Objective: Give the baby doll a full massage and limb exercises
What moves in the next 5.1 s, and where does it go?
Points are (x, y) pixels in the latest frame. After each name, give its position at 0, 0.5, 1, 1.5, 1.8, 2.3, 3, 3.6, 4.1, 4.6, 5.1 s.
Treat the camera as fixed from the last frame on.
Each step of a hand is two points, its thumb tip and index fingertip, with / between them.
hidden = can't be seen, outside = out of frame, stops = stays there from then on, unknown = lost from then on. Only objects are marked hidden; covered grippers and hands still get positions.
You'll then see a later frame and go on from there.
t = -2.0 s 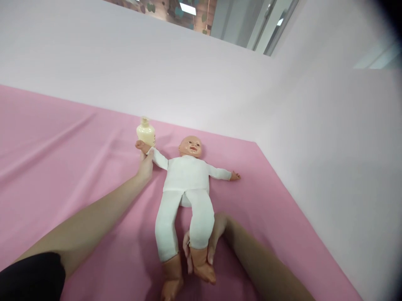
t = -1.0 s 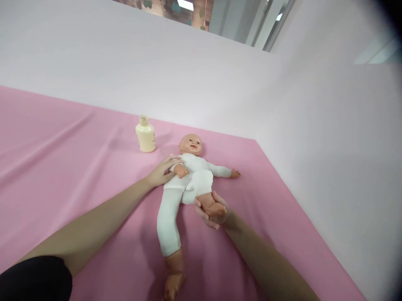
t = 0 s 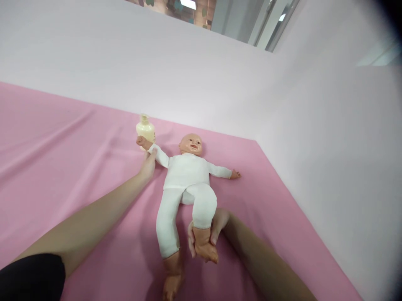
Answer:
left hand: (155, 148)/(156, 146) (179, 172)/(184, 163) (175, 164)/(177, 155) (162, 151)/(160, 148) (170, 159)/(170, 151) (175, 167)/(181, 159) (165, 153)/(160, 151) (172, 168)/(184, 164) (167, 154)/(165, 152) (163, 152)/(161, 151) (174, 172)/(183, 166)
right hand: (219, 247)/(195, 243) (214, 189)/(202, 200) (216, 200)/(202, 210) (225, 255)/(200, 256) (228, 223)/(208, 229) (214, 190)/(203, 200) (221, 255)/(198, 250) (214, 184)/(201, 191) unknown

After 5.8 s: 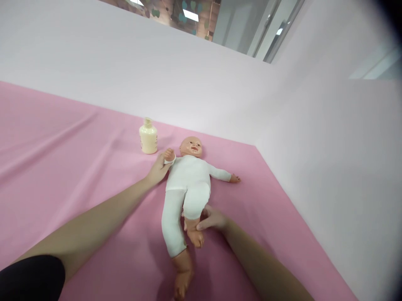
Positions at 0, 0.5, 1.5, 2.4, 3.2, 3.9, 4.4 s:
left hand: (172, 162)/(172, 156) (162, 152)/(161, 151) (176, 167)/(180, 159) (162, 152)/(163, 149) (174, 164)/(177, 157) (161, 151)/(162, 151) (179, 171)/(181, 160)
right hand: (197, 232)/(183, 218) (208, 257)/(186, 244) (217, 190)/(205, 199) (233, 217)/(213, 230) (224, 189)/(210, 202) (222, 232)/(204, 238) unknown

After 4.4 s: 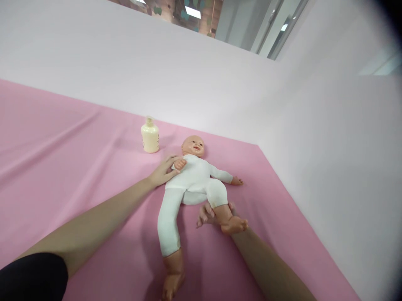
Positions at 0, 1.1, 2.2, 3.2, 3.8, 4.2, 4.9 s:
left hand: (179, 171)/(182, 159) (165, 152)/(165, 148) (178, 172)/(186, 166) (165, 153)/(163, 147) (178, 169)/(185, 163) (170, 156)/(169, 150) (166, 153)/(165, 148)

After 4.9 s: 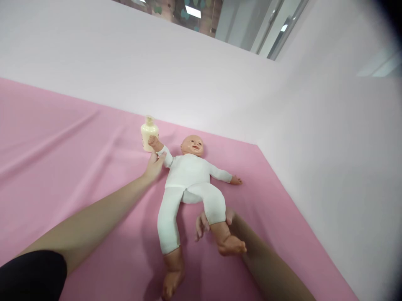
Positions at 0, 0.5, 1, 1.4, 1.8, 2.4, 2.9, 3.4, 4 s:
left hand: (166, 152)/(165, 148) (179, 171)/(184, 162) (168, 154)/(168, 150) (158, 148)/(159, 148) (158, 148)/(160, 148) (178, 172)/(180, 161) (176, 167)/(179, 159) (158, 149)/(158, 148) (171, 160)/(171, 153)

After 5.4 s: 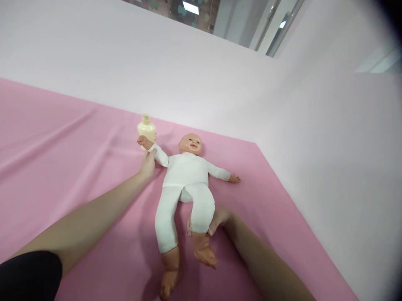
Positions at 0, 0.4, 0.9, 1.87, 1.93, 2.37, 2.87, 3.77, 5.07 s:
left hand: (157, 148)/(158, 149) (163, 151)/(162, 150) (175, 172)/(183, 165) (161, 150)/(160, 151) (160, 150)/(160, 151) (165, 153)/(165, 150) (177, 170)/(184, 162) (160, 149)/(160, 147) (173, 162)/(174, 154)

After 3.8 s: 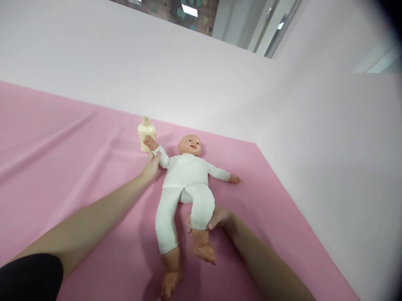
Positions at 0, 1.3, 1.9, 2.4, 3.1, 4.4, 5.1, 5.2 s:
left hand: (160, 151)/(160, 149) (173, 163)/(174, 155) (160, 151)/(160, 150) (176, 171)/(181, 162) (174, 172)/(182, 163) (174, 172)/(182, 162) (175, 165)/(177, 156) (170, 159)/(171, 151)
right hand: (211, 230)/(194, 228) (219, 198)/(201, 208) (211, 228)/(191, 225) (214, 193)/(198, 199) (215, 188)/(200, 196) (214, 188)/(196, 193) (217, 190)/(199, 199) (218, 196)/(200, 204)

